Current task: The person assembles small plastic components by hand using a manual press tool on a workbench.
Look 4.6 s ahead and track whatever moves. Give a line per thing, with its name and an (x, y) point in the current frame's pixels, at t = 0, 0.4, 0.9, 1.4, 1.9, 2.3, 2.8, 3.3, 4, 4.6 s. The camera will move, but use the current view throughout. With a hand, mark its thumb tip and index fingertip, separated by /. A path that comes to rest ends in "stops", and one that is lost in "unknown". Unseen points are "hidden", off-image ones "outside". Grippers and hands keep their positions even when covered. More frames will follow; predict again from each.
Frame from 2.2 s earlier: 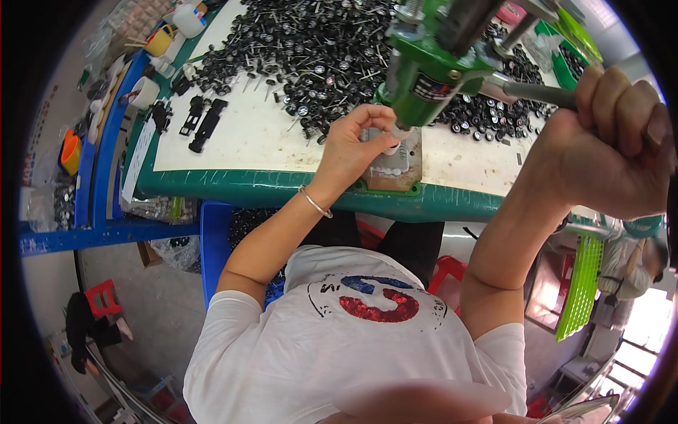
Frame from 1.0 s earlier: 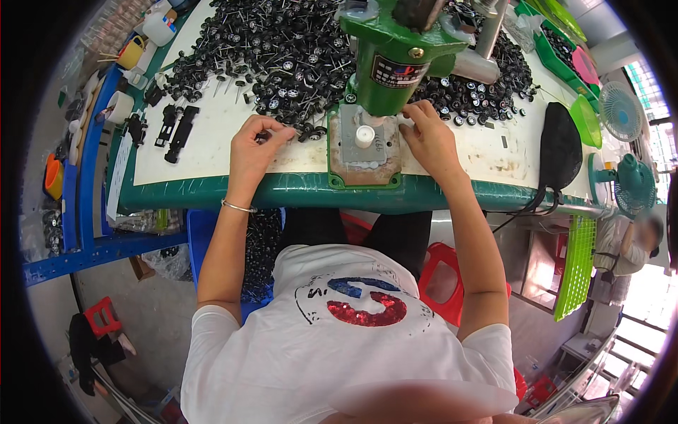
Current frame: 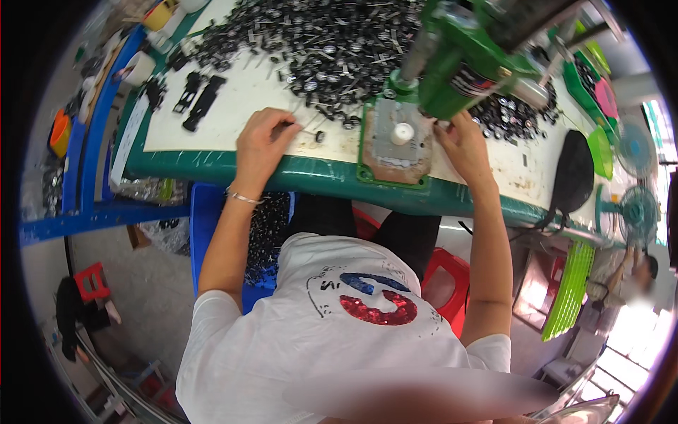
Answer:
metal press lever handle: (553, 64) (553, 64) (553, 64) (553, 64) (552, 54) (572, 74) (615, 135) (567, 92) (544, 53) (544, 53)
black toy wheel with axle: (282, 128) (271, 124) (355, 131) (416, 125) (406, 126) (406, 128) (402, 128) (409, 123) (283, 130) hidden
small black toy wheel: hidden (438, 125) (407, 132) (420, 136) (420, 136) (420, 136) hidden hidden hidden hidden
black toy wheel with axle: hidden hidden hidden hidden hidden hidden hidden hidden (320, 126) (313, 111)
left hand: (294, 128)/(290, 119) (284, 128)/(284, 117) (360, 142)/(370, 125) (410, 141)/(416, 129) (410, 127)/(414, 117) (412, 129)/(415, 120) (406, 129)/(405, 124) (415, 129)/(412, 111) (306, 129)/(309, 123) (308, 112)/(307, 101)
right hand: (437, 128)/(438, 116) (435, 132)/(436, 114) (405, 144)/(411, 128) (472, 125)/(478, 98) unknown

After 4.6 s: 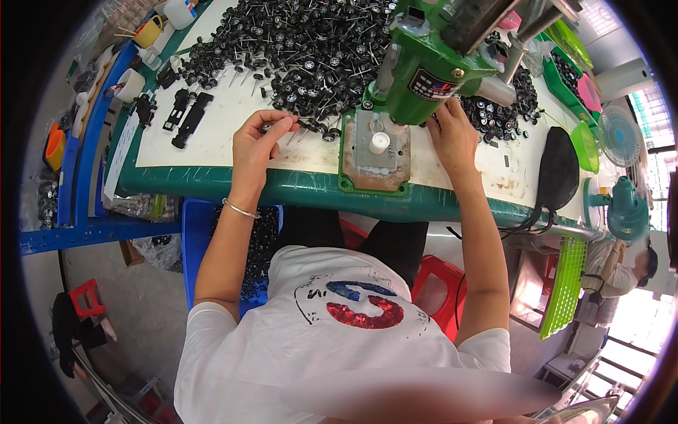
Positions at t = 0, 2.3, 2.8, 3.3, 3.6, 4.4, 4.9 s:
metal press lever handle: (517, 50) (507, 61) (506, 67) (506, 75) (518, 92) (519, 55) (512, 50)
black toy wheel with axle: (295, 125) (382, 134) (382, 136) (382, 135) (380, 137) (291, 147) (281, 121)
left hand: (290, 127)/(288, 115) (388, 134)/(387, 128) (387, 135)/(384, 130) (385, 133)/(384, 126) (387, 137)/(384, 120) (297, 112)/(299, 110) (296, 131)/(289, 132)
right hand: (427, 115)/(431, 111) outside unknown

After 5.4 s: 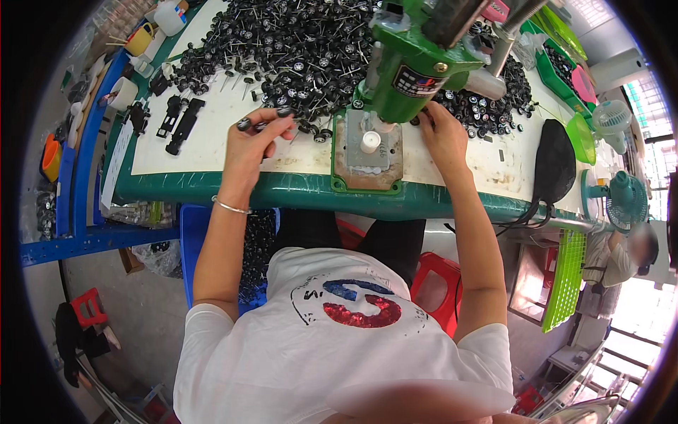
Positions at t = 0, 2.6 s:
black toy wheel with axle: (246, 125) (338, 123)
black toy wheel with axle: (284, 112) (372, 136)
left hand: (287, 121)/(286, 119) (377, 138)/(375, 121)

